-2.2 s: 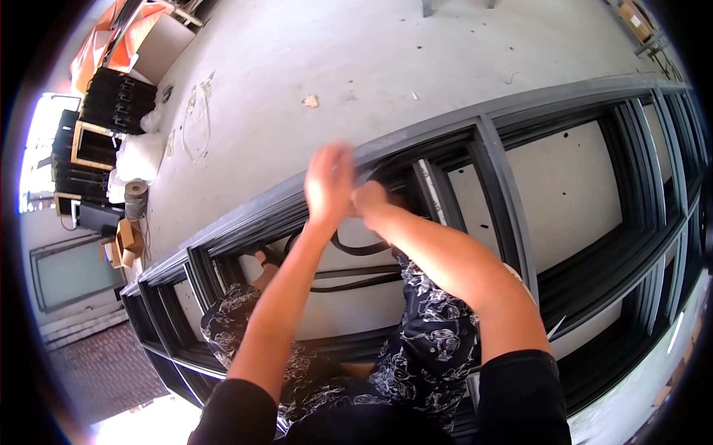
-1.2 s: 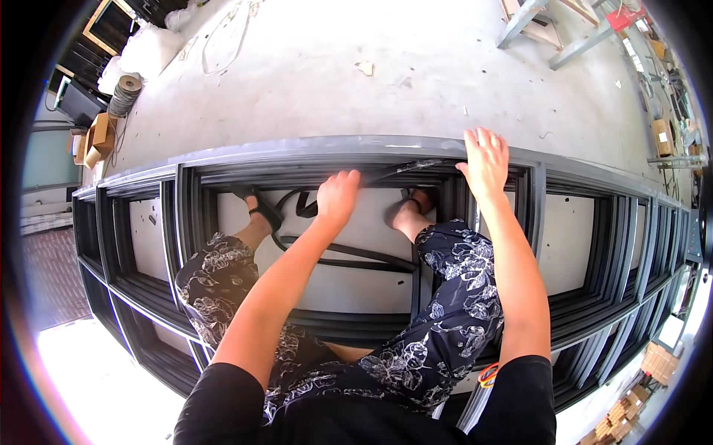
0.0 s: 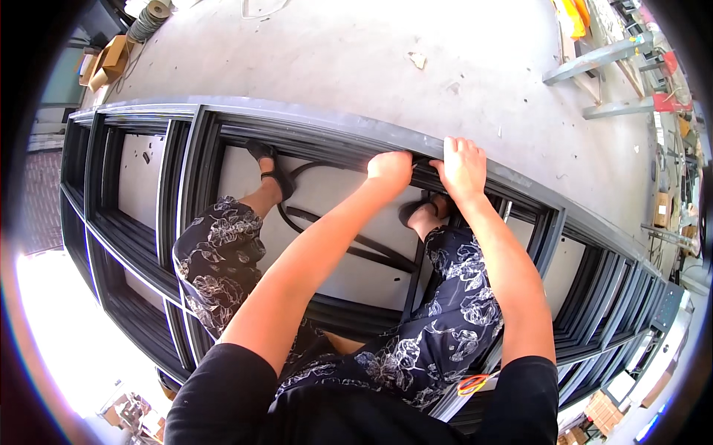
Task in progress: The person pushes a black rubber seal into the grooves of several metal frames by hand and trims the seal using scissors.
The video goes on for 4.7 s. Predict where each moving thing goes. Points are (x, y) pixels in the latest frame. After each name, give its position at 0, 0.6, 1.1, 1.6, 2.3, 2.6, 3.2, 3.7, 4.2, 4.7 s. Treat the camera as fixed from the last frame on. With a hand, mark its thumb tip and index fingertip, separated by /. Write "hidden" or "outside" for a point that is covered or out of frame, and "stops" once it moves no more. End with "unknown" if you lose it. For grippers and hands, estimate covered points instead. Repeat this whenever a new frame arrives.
black rubber seal strip: (417, 162) (301, 134) (308, 137) (331, 134) (336, 138) (310, 133) (294, 128) (297, 124) (297, 124) (288, 122)
left hand: (412, 170)/(401, 167) (272, 137)/(280, 126) (286, 140)/(289, 135) (283, 136)/(282, 133) (281, 139)/(282, 135) (234, 129)/(234, 127) (243, 111)/(245, 117) (249, 112)/(252, 113) (247, 111)/(250, 114) (244, 109)/(246, 113)
right hand: (435, 162)/(448, 146) (434, 165)/(447, 147) (391, 150)/(401, 135) (427, 162)/(439, 138) (558, 215)/(567, 201) (450, 173)/(451, 142) (322, 126)/(318, 97) (326, 125)/(324, 95) (325, 125)/(324, 96) (308, 121)/(312, 99)

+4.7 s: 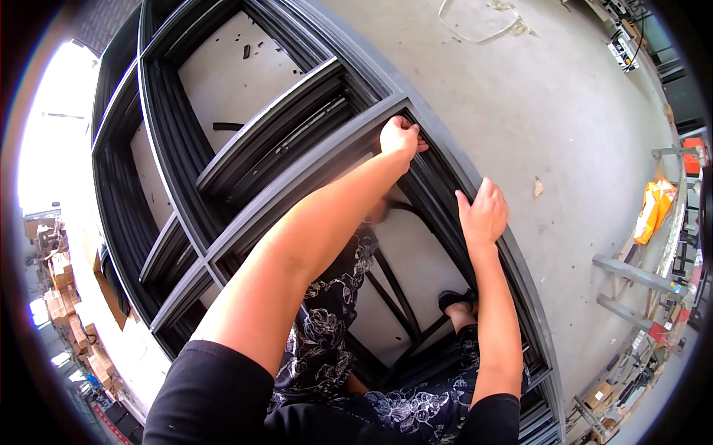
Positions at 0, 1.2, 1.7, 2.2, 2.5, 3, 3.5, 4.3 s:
black rubber seal strip: (448, 178) (465, 205) (469, 209) (478, 219) (483, 224) (489, 236) (479, 217) (486, 225)
left hand: (416, 124)/(414, 129) (357, 102)/(352, 113) stops
right hand: (463, 193)/(485, 183) (417, 125)/(439, 122) (482, 214)/(507, 198) (488, 236)/(512, 219) (498, 250)/(519, 232) (507, 268)/(529, 254) (479, 218)/(505, 206) (451, 174)/(469, 140)

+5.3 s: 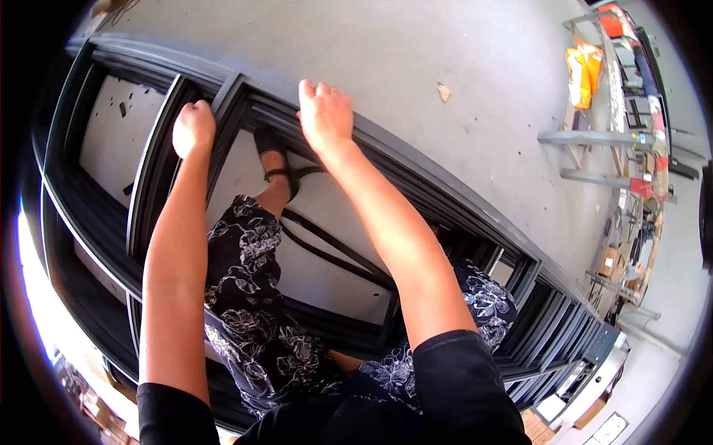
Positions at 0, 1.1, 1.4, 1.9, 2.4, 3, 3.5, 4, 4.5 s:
black rubber seal strip: (373, 150) (398, 179) (398, 179) hidden hidden hidden hidden hidden hidden
black rubber seal strip: (340, 245) (340, 245) (340, 245) (316, 243) (329, 251) (327, 250) (326, 247) (402, 267) (163, 257)
black rubber seal strip: (332, 259) (332, 259) (332, 259) (332, 259) (332, 259) (338, 265) (311, 253) (311, 253) hidden
left hand: (196, 104)/(195, 109) (243, 157)/(245, 149) (268, 168)/(265, 164) (263, 177)/(259, 178) (299, 206)/(287, 203) (282, 203)/(272, 197) (291, 192)/(278, 188) (296, 172)/(278, 168) (150, 106)/(153, 98)
right hand: (303, 108)/(311, 86) (485, 218)/(494, 201) (370, 257)/(368, 254) (359, 284)/(363, 273) (347, 282)/(352, 279) (351, 278)/(355, 272) (322, 259)/(321, 245) (381, 237)/(378, 204) (141, 197)/(137, 207)

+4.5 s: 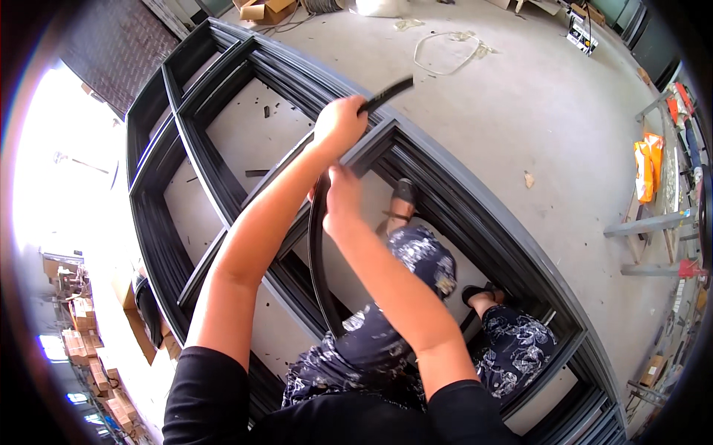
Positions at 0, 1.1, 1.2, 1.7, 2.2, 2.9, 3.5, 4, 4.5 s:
black rubber seal strip: (317, 211) (345, 215) (345, 216) (340, 224) (346, 231) (334, 240) (336, 219) stops
left hand: (362, 112)/(362, 109) (382, 148)/(368, 133) (381, 147)/(367, 133) (381, 145)/(367, 138) (391, 140)/(371, 137) (393, 139)/(375, 136) (379, 156)/(367, 141) (368, 159)/(354, 154) (379, 149)/(362, 145)
right hand: (332, 162)/(323, 166) (351, 202)/(342, 213) (349, 203)/(341, 215) (350, 198)/(340, 211) (362, 184)/(354, 198) (355, 184)/(348, 196) (323, 216)/(333, 222) (294, 241)/(292, 240) (276, 275)/(274, 262)

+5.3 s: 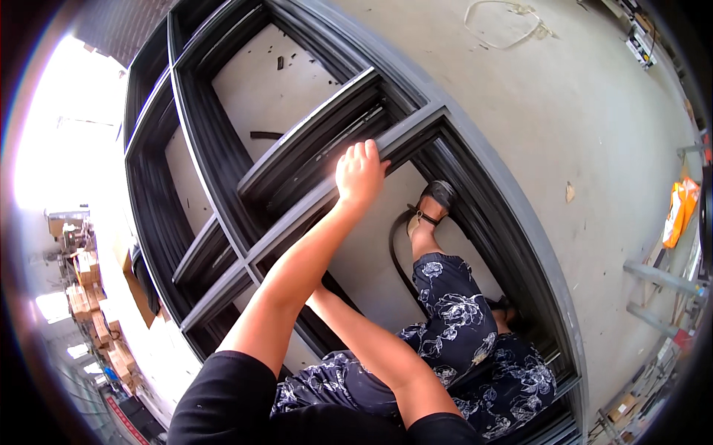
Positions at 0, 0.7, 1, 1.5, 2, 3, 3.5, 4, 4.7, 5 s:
black rubber seal strip: (362, 211) (359, 194) (365, 182) (352, 187) (343, 194) (328, 204) (331, 198) stops
left hand: (388, 161)/(373, 144) (366, 180)/(349, 161) (362, 184)/(342, 165) (340, 198)/(322, 182) (331, 203)/(315, 191) (307, 232)/(285, 204) (286, 267)/(263, 250) (273, 247)/(272, 247) (267, 246)/(264, 244) (276, 241)/(263, 236)
right hand: (290, 252)/(285, 246) (291, 260)/(285, 258) (285, 262)/(282, 256) (274, 265)/(275, 264) (275, 268)/(278, 269) (290, 273)/(294, 266) (331, 243)/(333, 244) (353, 259)/(349, 255) (403, 285)/(397, 280) (404, 283)/(399, 278)

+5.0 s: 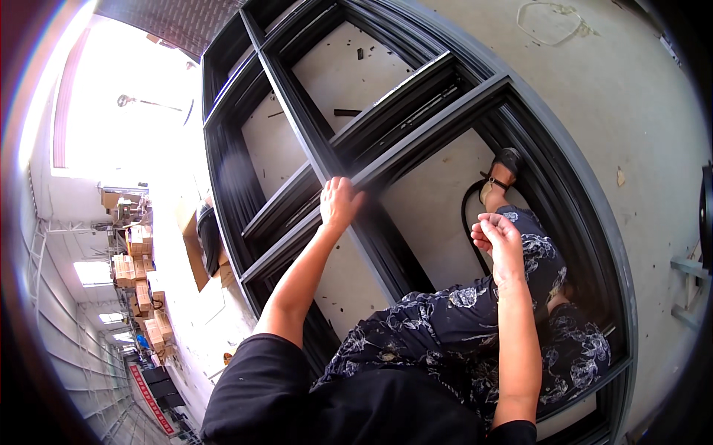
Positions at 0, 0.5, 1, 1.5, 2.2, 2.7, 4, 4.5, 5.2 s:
black rubber seal strip: (414, 154) (429, 147) stops
left hand: (360, 194)/(349, 188) (395, 182)/(375, 155) (384, 178)/(377, 155) (359, 197)/(349, 179) (360, 199)/(352, 182) (362, 199)/(352, 179) (373, 198)/(376, 196) stops

